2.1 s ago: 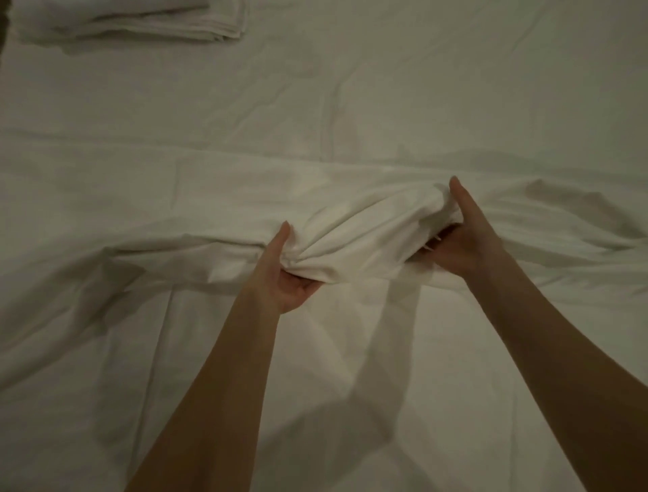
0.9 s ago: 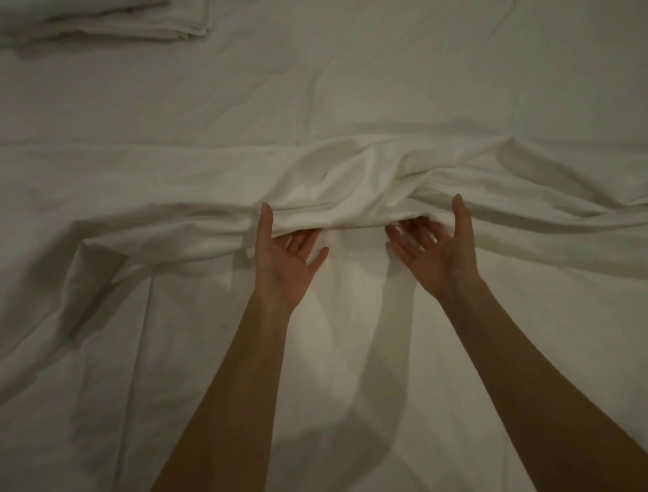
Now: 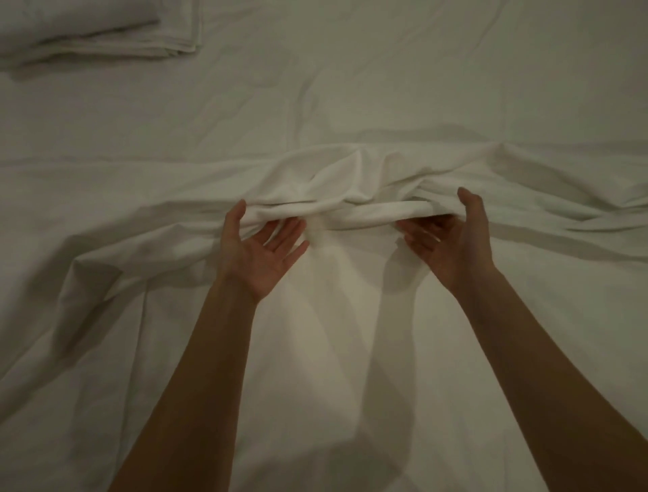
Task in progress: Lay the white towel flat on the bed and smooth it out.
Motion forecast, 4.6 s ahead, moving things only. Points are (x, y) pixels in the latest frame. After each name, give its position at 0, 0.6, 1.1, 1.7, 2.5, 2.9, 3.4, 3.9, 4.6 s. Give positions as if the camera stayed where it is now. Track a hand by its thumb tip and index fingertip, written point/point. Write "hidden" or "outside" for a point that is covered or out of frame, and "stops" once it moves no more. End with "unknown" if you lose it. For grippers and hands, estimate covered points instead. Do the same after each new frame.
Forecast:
long white towel: (354, 193) (351, 186) (345, 163) (344, 157) (308, 157) (297, 153) (378, 159) (524, 167) (549, 173)
left hand: (252, 201)/(286, 217) (287, 166)/(299, 174) (275, 142)/(301, 148) (232, 193)/(277, 219) (194, 142)/(210, 145) (198, 135)/(219, 139) (290, 209)/(311, 222) (520, 174)/(522, 193) (548, 155)/(561, 172)
right hand: (450, 188)/(415, 204) (380, 202)/(353, 215) (344, 212)/(348, 192) (374, 109)/(334, 153) (243, 149)/(240, 174) (210, 202)/(204, 200) (406, 208)/(390, 213) outside/(589, 233) (646, 242)/(586, 233)

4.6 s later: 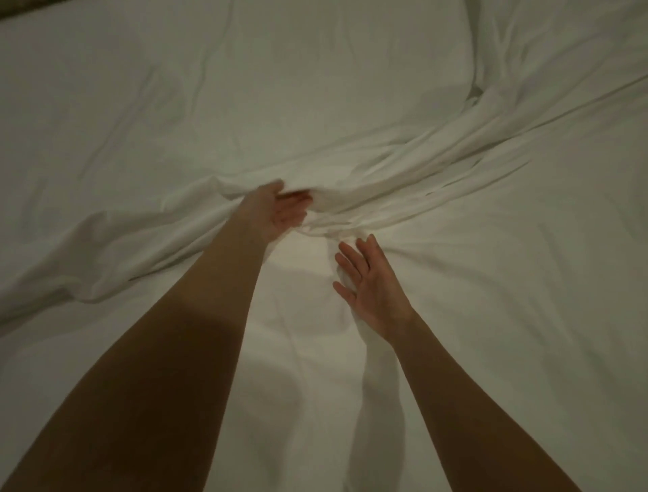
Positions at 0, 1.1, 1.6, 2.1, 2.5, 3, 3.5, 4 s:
long white towel: (294, 198) (310, 189) (247, 225) (73, 314) outside outside outside outside
left hand: (283, 183)/(303, 193) (306, 228)/(309, 223) (150, 285)/(174, 285) outside outside outside outside outside
right hand: (365, 240)/(352, 237) (500, 128)/(459, 145) (284, 224)/(276, 240) (247, 272)/(247, 261) outside outside outside outside

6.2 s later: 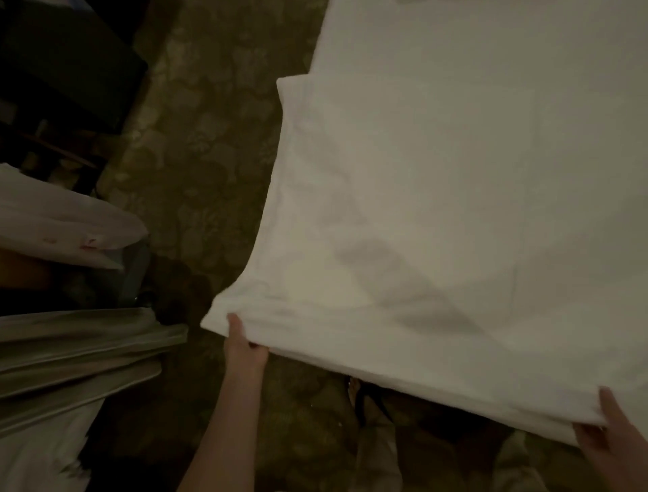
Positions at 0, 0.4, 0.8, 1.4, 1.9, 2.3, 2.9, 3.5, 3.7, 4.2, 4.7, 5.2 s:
long white towel: (476, 243) (506, 251) (625, 253) outside outside outside outside outside outside outside outside outside
left hand: (236, 310)/(248, 313) (323, 329)/(324, 334) (546, 379)/(520, 385) outside outside outside outside outside outside outside outside outside
right hand: (606, 387)/(583, 376) (577, 383)/(561, 376) outside outside outside outside outside outside outside outside outside outside

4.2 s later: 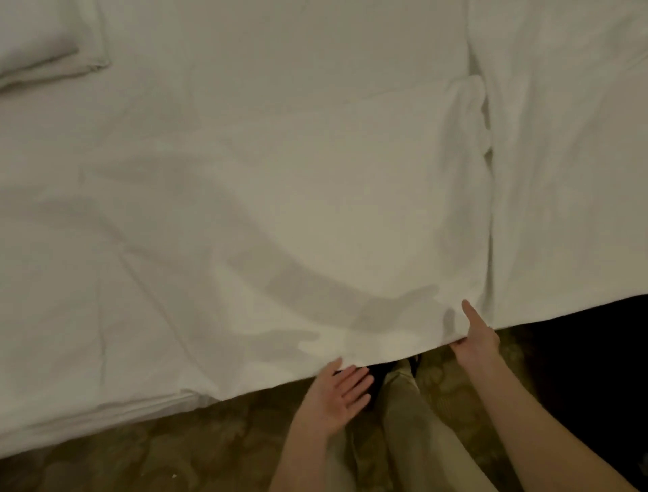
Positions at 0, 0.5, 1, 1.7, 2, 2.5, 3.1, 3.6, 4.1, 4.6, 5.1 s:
long white towel: (334, 233) (428, 202) (503, 158) (305, 257) (305, 257) (305, 257) (69, 292) (31, 307) (62, 293) (334, 223) (334, 223)
left hand: (344, 360)/(359, 367) (468, 219)/(464, 220) (548, 179)/(545, 180) (348, 290)/(343, 280) (216, 369)/(214, 363) (92, 391)/(91, 397) outside outside outside outside outside
right hand: (454, 301)/(461, 309) (511, 218)/(513, 227) (577, 174)/(591, 183) (397, 256)/(398, 232) (283, 328)/(293, 316) (152, 351)/(149, 326) outside outside outside outside outside

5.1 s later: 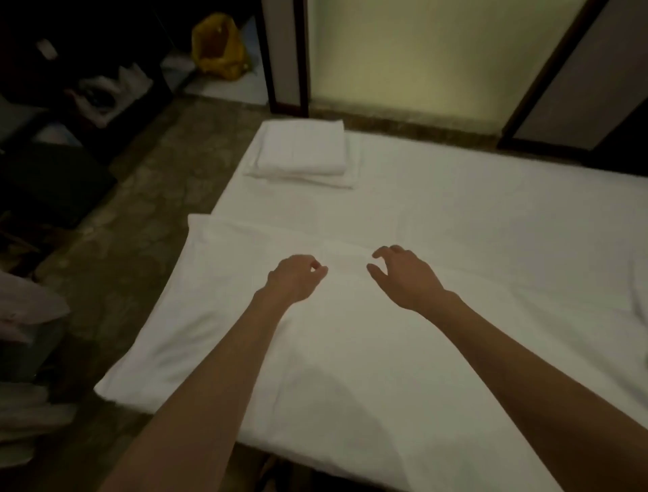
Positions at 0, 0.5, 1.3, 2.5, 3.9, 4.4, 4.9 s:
long white towel: (405, 355) (405, 355) (405, 355) (405, 355) outside outside outside
left hand: (324, 266)/(319, 272) (378, 161)/(355, 180) outside outside outside outside outside
right hand: (369, 265)/(375, 255) (409, 225)/(422, 222) outside outside outside outside outside

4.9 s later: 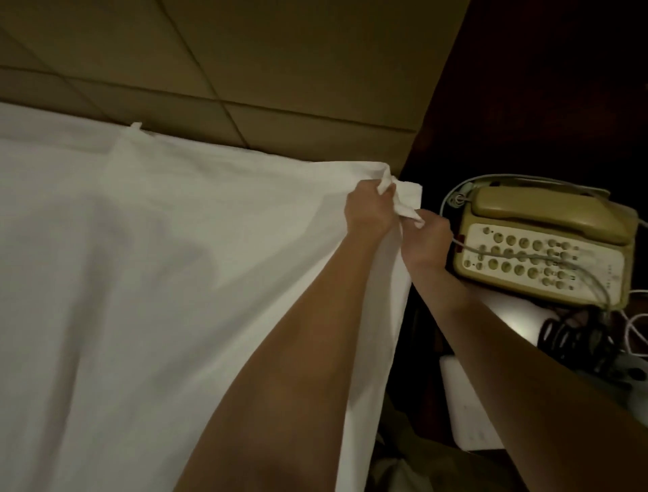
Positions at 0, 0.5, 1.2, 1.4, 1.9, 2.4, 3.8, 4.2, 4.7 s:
long white towel: (213, 325) (221, 361) (221, 361) (185, 357) (190, 313) (189, 298) (225, 313) (215, 322) (182, 377)
left hand: (387, 180)/(388, 190) (283, 253)/(270, 227) (57, 338)/(51, 350) (18, 322)/(18, 355) (66, 269)/(73, 267) (55, 236)/(60, 253) (282, 241)/(261, 210) (265, 248)/(244, 220) (233, 366)/(218, 331)
right hand: (407, 214)/(406, 230) (354, 223)/(366, 189) (117, 284)/(110, 254) (89, 262)/(85, 236) (122, 142)/(151, 139) (136, 129)/(142, 120) (404, 189)/(426, 176) (420, 181)/(431, 165) (241, 341)/(238, 303)

